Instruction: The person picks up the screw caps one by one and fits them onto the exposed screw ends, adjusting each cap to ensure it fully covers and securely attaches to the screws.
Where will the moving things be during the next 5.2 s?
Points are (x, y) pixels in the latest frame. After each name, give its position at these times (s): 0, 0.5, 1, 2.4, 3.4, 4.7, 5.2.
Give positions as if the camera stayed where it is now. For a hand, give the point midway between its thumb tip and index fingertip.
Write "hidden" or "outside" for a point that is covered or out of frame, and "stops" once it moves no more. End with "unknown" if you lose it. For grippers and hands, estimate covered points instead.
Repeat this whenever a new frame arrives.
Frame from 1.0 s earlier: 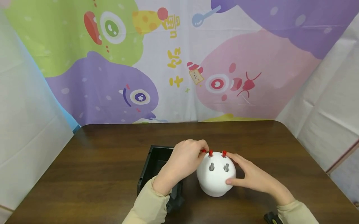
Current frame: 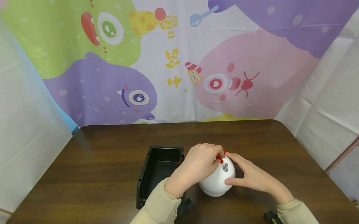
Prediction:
red screw cap: (220, 160) (223, 161) (225, 162) hidden (226, 165) stops
left hand: (216, 156) (219, 157) (221, 157) (223, 162) (206, 154) (176, 151) (175, 156)

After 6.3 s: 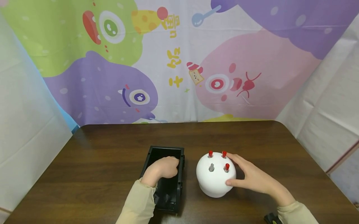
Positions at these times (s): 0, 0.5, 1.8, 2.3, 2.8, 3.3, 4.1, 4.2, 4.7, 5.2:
left hand: (175, 165) (176, 164) (174, 165) (172, 168) (171, 166) (171, 170) (174, 170) (173, 171) stops

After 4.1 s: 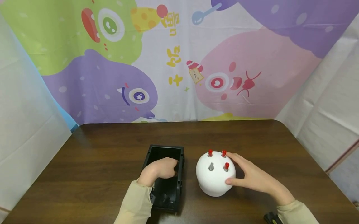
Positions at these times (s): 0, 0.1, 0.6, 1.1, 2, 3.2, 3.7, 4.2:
red screw cap: hidden hidden hidden hidden (176, 162) (195, 158) (206, 161) (210, 160)
left hand: (174, 169) (173, 171) (172, 172) (172, 171) (176, 160) (196, 157) (204, 159) (208, 159)

